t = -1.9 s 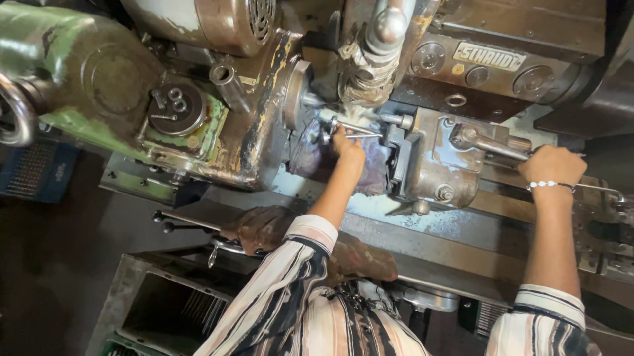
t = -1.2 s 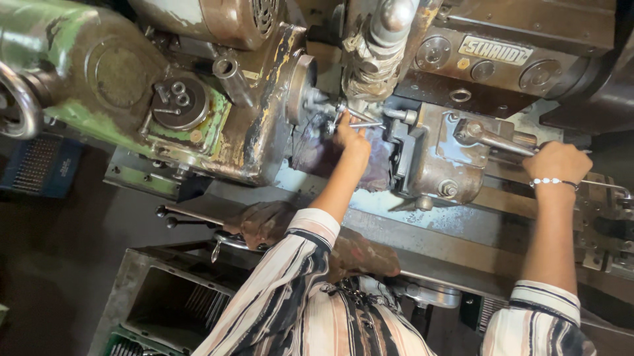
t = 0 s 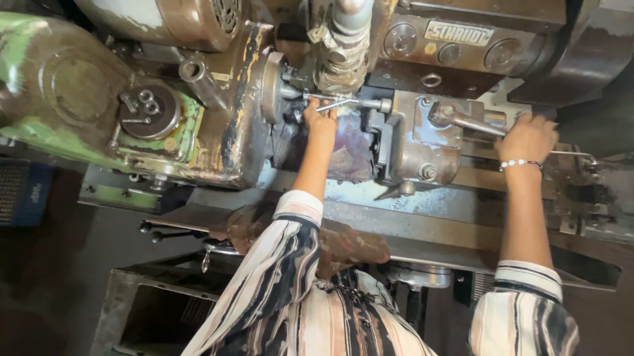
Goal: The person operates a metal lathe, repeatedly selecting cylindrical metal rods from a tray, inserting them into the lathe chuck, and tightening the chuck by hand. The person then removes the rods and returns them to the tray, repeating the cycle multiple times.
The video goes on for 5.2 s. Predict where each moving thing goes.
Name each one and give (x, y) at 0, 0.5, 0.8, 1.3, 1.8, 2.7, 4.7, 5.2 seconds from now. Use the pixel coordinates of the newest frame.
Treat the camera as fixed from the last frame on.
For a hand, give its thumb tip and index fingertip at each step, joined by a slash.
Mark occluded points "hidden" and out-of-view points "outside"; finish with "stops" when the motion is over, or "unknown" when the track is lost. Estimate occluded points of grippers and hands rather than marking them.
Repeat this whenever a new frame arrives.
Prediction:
tailstock lever with black knob: (480, 126) (464, 140) stops
steel rod: (329, 106) (318, 129) (245, 152) (200, 293) (197, 305) (216, 321) hidden hidden
steel rod: (332, 98) (317, 107) stops
metal drive dog clamp: (298, 115) (289, 119) (266, 172) (221, 282) (210, 297) (213, 285) (261, 312) (262, 307)
left hand: (311, 101)/(315, 97) (301, 100)/(304, 97) (254, 168)/(244, 156) (215, 283)/(213, 291) (217, 296)/(200, 307) (217, 290)/(223, 297) unknown
right hand: (502, 139)/(524, 132) (472, 277)/(470, 281) (382, 231)/(382, 225) (256, 269)/(252, 274) (240, 281)/(236, 289) (216, 297)/(220, 292) (263, 311)/(270, 306) (265, 306)/(272, 301)

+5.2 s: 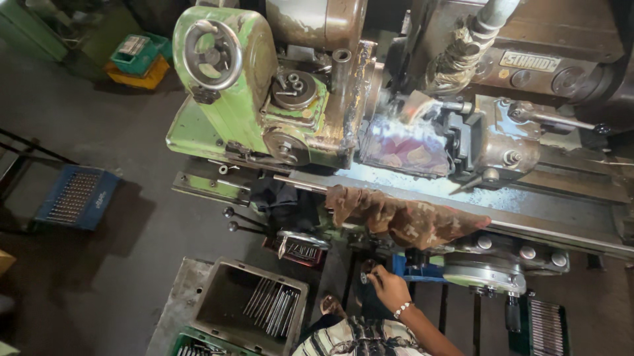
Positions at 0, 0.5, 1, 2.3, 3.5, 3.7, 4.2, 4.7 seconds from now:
steel rod: hidden hidden (287, 259) (351, 270) (392, 255) (412, 247) (457, 199) (443, 182)
metal drive dog clamp: (366, 278) (366, 279) (341, 260) (358, 267) (400, 223) (420, 215) (460, 165) (446, 155)
right hand: (369, 276)/(374, 274) (368, 276)/(374, 273) (351, 261)/(354, 258) (374, 267)/(369, 276) (419, 242)/(424, 233) (436, 228)/(444, 220) (496, 168)/(514, 176) (525, 160)/(519, 167)

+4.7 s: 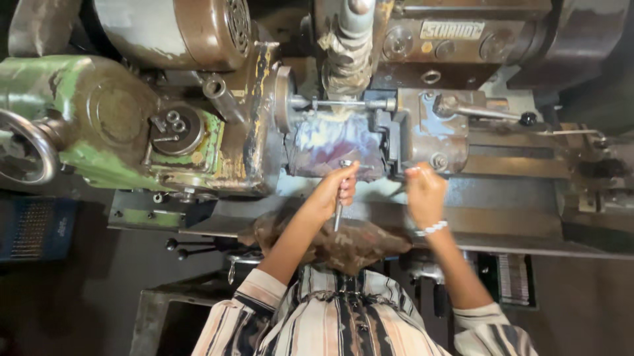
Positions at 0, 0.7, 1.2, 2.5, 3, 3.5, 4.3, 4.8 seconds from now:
tailstock lever with black knob: (486, 113) (490, 111) (494, 104) (488, 107) (491, 100) (487, 90) stops
steel rod: (340, 103) (352, 97) (358, 122) (347, 111) (344, 108) (311, 123) (189, 303) (233, 284)
steel rod: (341, 198) (359, 107) (355, 112) (346, 98) (344, 94) (340, 88) stops
metal drive dog clamp: (346, 164) (340, 123) (337, 104) (322, 96) (319, 94) (320, 88) (320, 88) hidden
metal drive dog clamp: (314, 103) (325, 96) (327, 120) (315, 118) (312, 119) (307, 93) (185, 300) (243, 280)
left hand: (354, 162)/(348, 174) (345, 89)/(346, 87) (341, 105)/(340, 103) (325, 95)/(328, 96) (322, 93)/(326, 93) (316, 103)/(316, 104) (207, 280)/(190, 289) (248, 268)/(247, 276)
right hand: (414, 167)/(411, 173) (515, 126)/(529, 125) (517, 112)/(533, 108) (512, 130)/(524, 129) (515, 115)/(526, 111) unknown

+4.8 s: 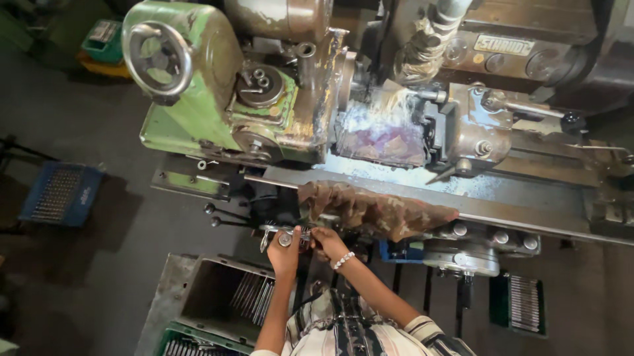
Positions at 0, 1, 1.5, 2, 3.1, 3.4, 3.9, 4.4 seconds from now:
steel rod: (284, 239) (273, 251) (255, 258) (233, 318) hidden hidden hidden hidden
steel rod: hidden hidden hidden hidden hidden outside outside (314, 253)
metal drive dog clamp: (293, 238) (286, 242) (279, 238) (359, 270) (354, 285) (344, 278) (321, 275) (320, 236)
left hand: (298, 229)/(294, 238) (281, 233)/(278, 242) (263, 264)/(255, 265) (241, 330)/(237, 319) outside outside outside (315, 246)/(323, 245)
right hand: (314, 229)/(312, 238) (295, 239)/(294, 252) (286, 239)/(291, 235) (352, 270)/(358, 268) (352, 279)/(355, 276) (344, 275)/(347, 272) (329, 272)/(332, 269) (339, 238)/(341, 237)

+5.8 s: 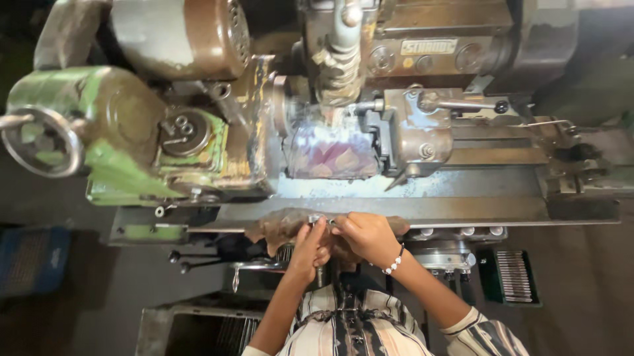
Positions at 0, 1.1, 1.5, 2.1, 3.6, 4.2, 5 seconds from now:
tailstock lever with black knob: (466, 104) (466, 104) (466, 104) (466, 104) (479, 114) (479, 113) (471, 107)
steel rod: (332, 108) (332, 108) (332, 108) (332, 108) (352, 139) (347, 132) (343, 126)
steel rod: (319, 252) (354, 213) (356, 199) (367, 182) (352, 130) (344, 124) (342, 116)
metal drive dog clamp: hidden hidden hidden (321, 101) (323, 142) (317, 138) (314, 134)
metal drive dog clamp: (317, 220) (350, 179) (358, 166) (366, 147) (333, 123) (327, 121) (320, 116)
small metal tightening key: hidden (380, 184) (385, 172) (459, 135) hidden hidden hidden
left hand: (321, 220)/(322, 230) (364, 186)/(365, 197) (367, 171)/(363, 186) (361, 147)/(367, 165) (336, 124)/(334, 123) (329, 121)/(330, 124) (324, 119)/(328, 120)
right hand: (334, 233)/(338, 222) (372, 180)/(393, 192) (377, 171)/(393, 179) (458, 135)/(460, 146) (504, 121)/(515, 119) (504, 121)/(515, 119) (495, 119)/(507, 110)

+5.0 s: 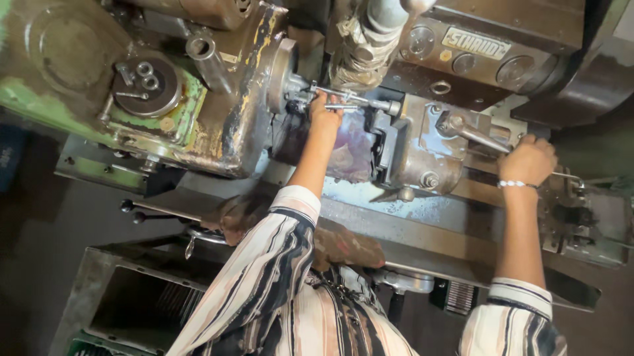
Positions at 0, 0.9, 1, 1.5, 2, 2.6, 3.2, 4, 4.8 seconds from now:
steel rod: (339, 106) (274, 131) (192, 142) (78, 311) (89, 330) (116, 315) (119, 327) (132, 302) (119, 344)
metal drive dog clamp: (304, 105) (265, 97) (172, 151) (67, 294) (65, 305) (125, 307) (138, 313) (139, 296) (248, 292)
left hand: (320, 91)/(323, 93) (273, 122)/(265, 112) (202, 164)/(190, 154) (68, 291)/(82, 291) (58, 310)/(70, 304) (137, 291)/(139, 301) (137, 302)/(127, 318) (143, 292)/(151, 296) (140, 347)/(124, 337)
right hand: (506, 157)/(523, 151) (378, 253)/(375, 251) (359, 252)/(357, 250) outside/(335, 349) outside (164, 295)/(158, 299) (168, 286)/(164, 295) (159, 292)/(162, 300) (249, 286)/(257, 284)

